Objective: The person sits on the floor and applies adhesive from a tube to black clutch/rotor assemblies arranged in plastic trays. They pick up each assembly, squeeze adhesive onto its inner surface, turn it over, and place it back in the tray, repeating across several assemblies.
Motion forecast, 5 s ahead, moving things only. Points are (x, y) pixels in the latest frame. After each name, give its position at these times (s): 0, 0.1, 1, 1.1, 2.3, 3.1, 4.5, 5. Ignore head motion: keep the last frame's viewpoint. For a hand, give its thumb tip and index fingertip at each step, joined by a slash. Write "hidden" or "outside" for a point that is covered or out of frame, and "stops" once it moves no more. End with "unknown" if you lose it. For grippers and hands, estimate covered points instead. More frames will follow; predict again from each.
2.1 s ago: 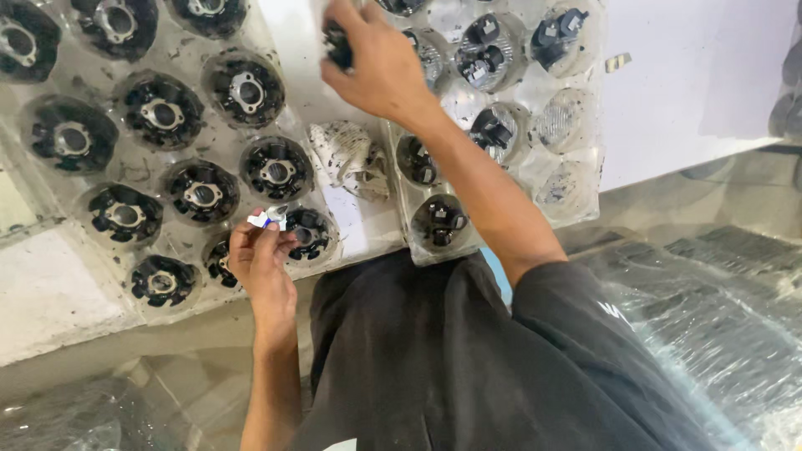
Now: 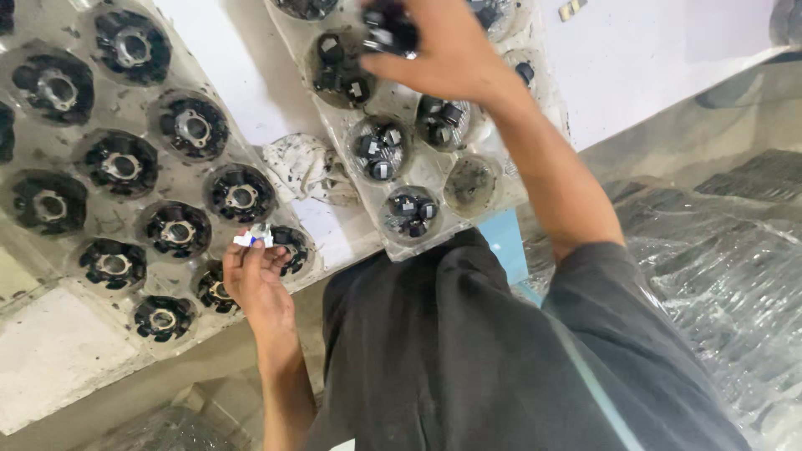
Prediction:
crumpled adhesive tube: (254, 238) (261, 226) (403, 206) (405, 204) (598, 10) outside (315, 138) (81, 317)
clear plastic tray of small black parts: (420, 69) (420, 69) (420, 69) (420, 69) (408, 39) outside (577, 139) hidden
bunch of small black parts: (390, 28) (489, 69) (528, 152) (528, 152) (528, 152) (528, 152) hidden hidden
small blade with taped handle: (571, 9) (571, 9) (571, 9) (571, 9) (571, 19) (756, 93) (285, 144) (91, 331)
left hand: (258, 244)/(245, 231) (264, 233)/(251, 218) (397, 217)/(386, 196) (406, 219)/(390, 194) (300, 39)/(299, 36) outside (292, 400)/(277, 399) outside
right hand: (408, 75)/(409, 18) (462, 100)/(474, 50) (409, 225)/(402, 183) (411, 212)/(393, 184) outside (797, 88)/(799, 88) (253, 137)/(265, 109) (57, 341)/(34, 315)

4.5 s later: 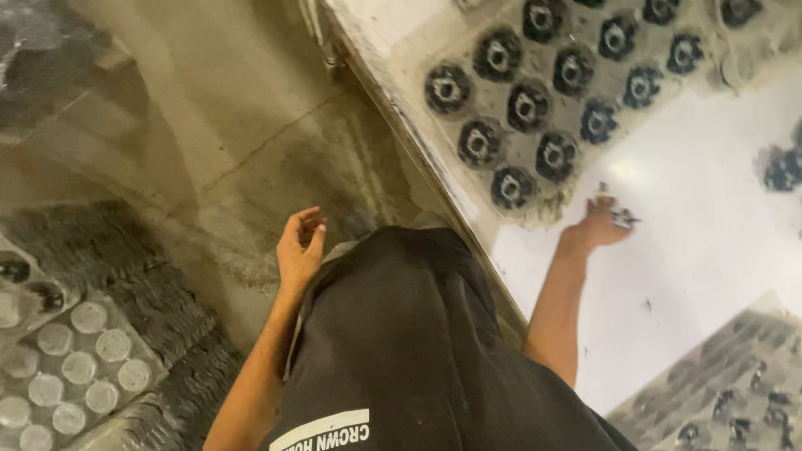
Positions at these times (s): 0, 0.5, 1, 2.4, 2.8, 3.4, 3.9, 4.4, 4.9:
crumpled adhesive tube: (622, 218) (444, 21) outside hidden hidden hidden hidden hidden hidden
small blade with taped handle: (604, 194) (409, 13) outside stops
left hand: (324, 214)/(319, 196) (237, 111)/(231, 94) outside outside outside unknown
right hand: (625, 177)/(637, 183) outside outside outside outside outside outside outside outside

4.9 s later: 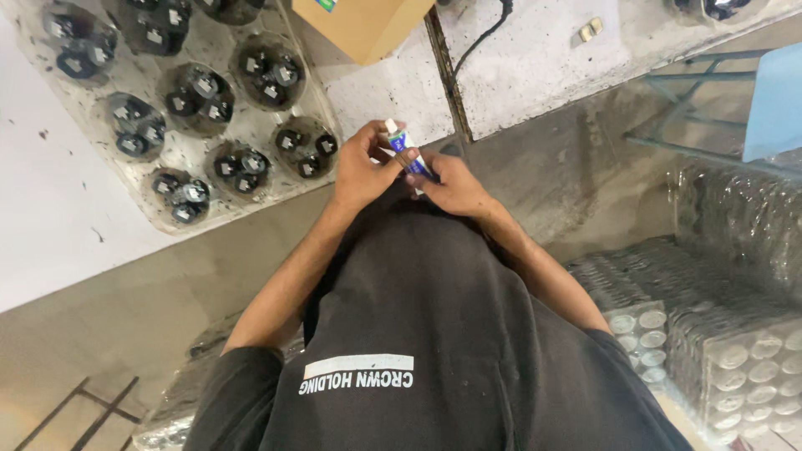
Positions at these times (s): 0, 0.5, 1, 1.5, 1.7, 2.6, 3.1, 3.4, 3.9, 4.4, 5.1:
small blade with taped handle: (588, 30) (588, 30) (594, 32) (588, 47) (540, 91) (509, 110) (503, 114) (503, 113) (501, 113) (497, 112) (483, 83)
blue and white adhesive tube: (407, 155) (531, 83) (539, 36) stops
translucent pointed nozzle: hidden (406, 155) hidden hidden hidden hidden hidden hidden hidden hidden (448, 119)
left hand: (410, 150)/(397, 128) (417, 146)/(409, 126) (413, 45)/(405, 16) (427, 44)/(410, 35) (415, 39)/(406, 33) (481, 118)/(479, 112) (483, 118)/(480, 116) (483, 118)/(479, 117) (482, 117)/(478, 118) (481, 116)/(480, 113) (442, 126)/(443, 121)
right hand: (413, 177)/(411, 171) (516, 89)/(507, 95) (577, 52)/(583, 16) (579, 45)/(589, 31) (528, 87)/(538, 77) (506, 109)/(507, 100) (504, 116)/(504, 110) (504, 115)/(504, 111) (505, 115)/(500, 109) (503, 114)/(495, 105) (496, 81)/(496, 64)

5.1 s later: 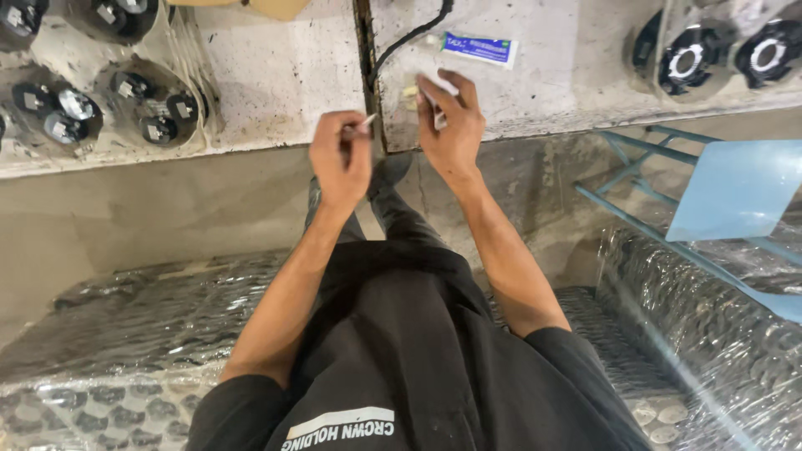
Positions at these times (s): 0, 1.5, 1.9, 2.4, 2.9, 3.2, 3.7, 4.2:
blue and white adhesive tube: (477, 49) (385, 238) (389, 246) (427, 266) (407, 274) (451, 286) (618, 327) (681, 322)
translucent pointed nozzle: (365, 123) (359, 203) (366, 222) (362, 143) (350, 203) (427, 248) (633, 309) (735, 287)
left hand: (357, 129)/(359, 124) (375, 211)/(369, 208) (370, 227)/(361, 221) (357, 135)/(367, 135) (354, 212)/(358, 209) (432, 256)/(432, 253) (633, 318)/(643, 303) (733, 297)/(774, 280)
right hand: (427, 95)/(428, 75) (388, 257)/(411, 242) (391, 255)/(397, 246) (422, 270)/(432, 269) (405, 283)/(413, 278) (454, 299)/(453, 292) (639, 343)/(638, 330) (725, 312)/(698, 307)

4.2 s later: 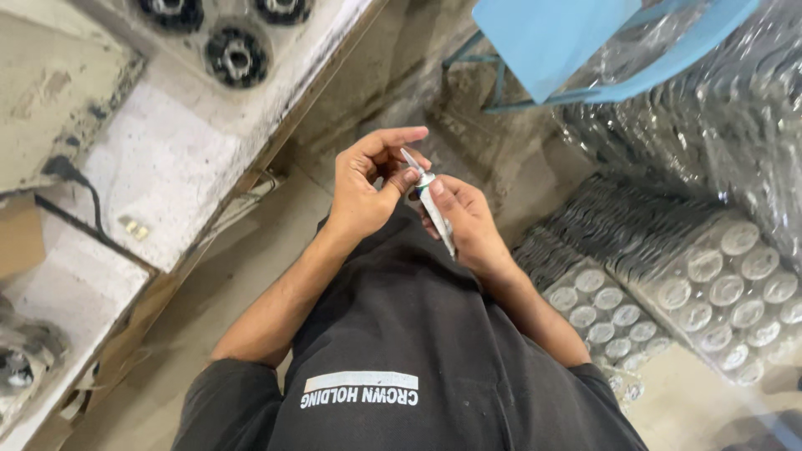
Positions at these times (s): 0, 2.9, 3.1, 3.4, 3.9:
blue and white adhesive tube: (435, 213) outside outside outside outside
translucent pointed nozzle: (411, 162) outside outside outside outside
right hand: (433, 183)/(419, 195) outside outside outside outside

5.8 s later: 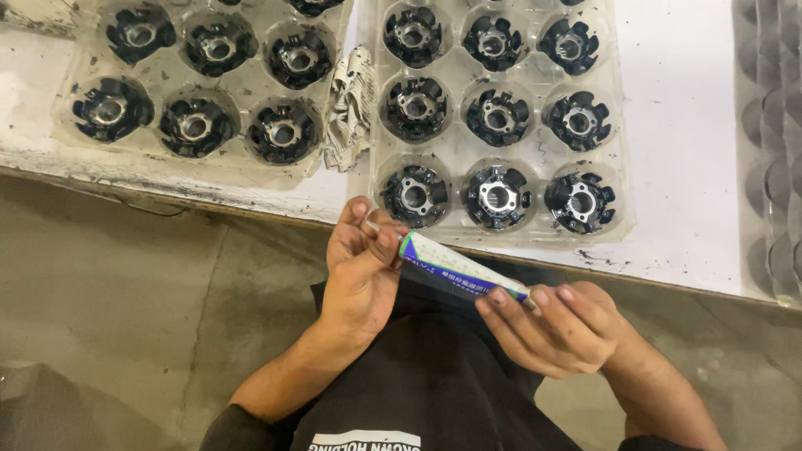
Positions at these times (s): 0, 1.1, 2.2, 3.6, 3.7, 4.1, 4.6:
blue and white adhesive tube: (457, 268) (435, 264) (653, 161) (684, 195) (704, 206) (668, 221) (556, 242)
translucent pointed nozzle: (382, 232) (387, 228) (681, 129) (734, 172) (772, 174) (709, 167) (548, 208)
clear plastic tray of black rotors: (495, 106) (495, 106) (496, 112) (527, 50) (519, 90) (518, 83) (518, 83)
black rotor with metal hub: (415, 197) (415, 197) (415, 197) (415, 197) (415, 197) (431, 170) (405, 181)
left hand: (388, 230)/(365, 212) (402, 230)/(359, 215) (411, 194)/(363, 130) (417, 164)/(389, 107) (398, 175)/(379, 129) (441, 201)/(424, 183) (395, 216)/(396, 183)
right hand: (504, 284)/(482, 297) (453, 277)/(456, 273) (641, 175)/(641, 169) (652, 198)/(655, 192) (672, 199)/(684, 197) (647, 237)/(659, 218) (572, 265)/(571, 238)

